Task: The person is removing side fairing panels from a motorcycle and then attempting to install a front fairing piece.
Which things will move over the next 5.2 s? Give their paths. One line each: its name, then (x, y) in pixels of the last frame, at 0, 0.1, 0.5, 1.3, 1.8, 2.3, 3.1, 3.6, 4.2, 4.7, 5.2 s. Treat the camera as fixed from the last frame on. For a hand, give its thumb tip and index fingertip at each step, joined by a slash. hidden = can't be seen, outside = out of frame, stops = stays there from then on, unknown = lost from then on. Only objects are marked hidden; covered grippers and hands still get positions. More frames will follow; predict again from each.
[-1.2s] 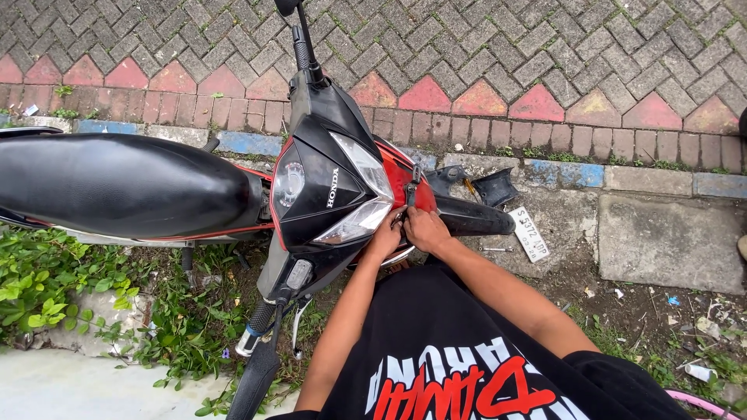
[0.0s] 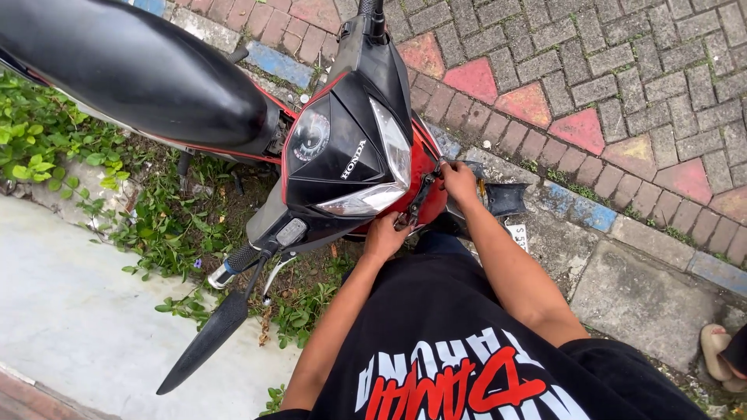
right hand: (442, 164)/(443, 170) (442, 162)/(443, 168) (441, 163)/(445, 169) (432, 172)/(438, 187) (426, 177)/(441, 187) (432, 180)/(442, 181) (437, 172)/(448, 176) (445, 167)/(439, 153) (442, 163)/(438, 158) (434, 191)/(437, 185) (433, 183)/(438, 178)

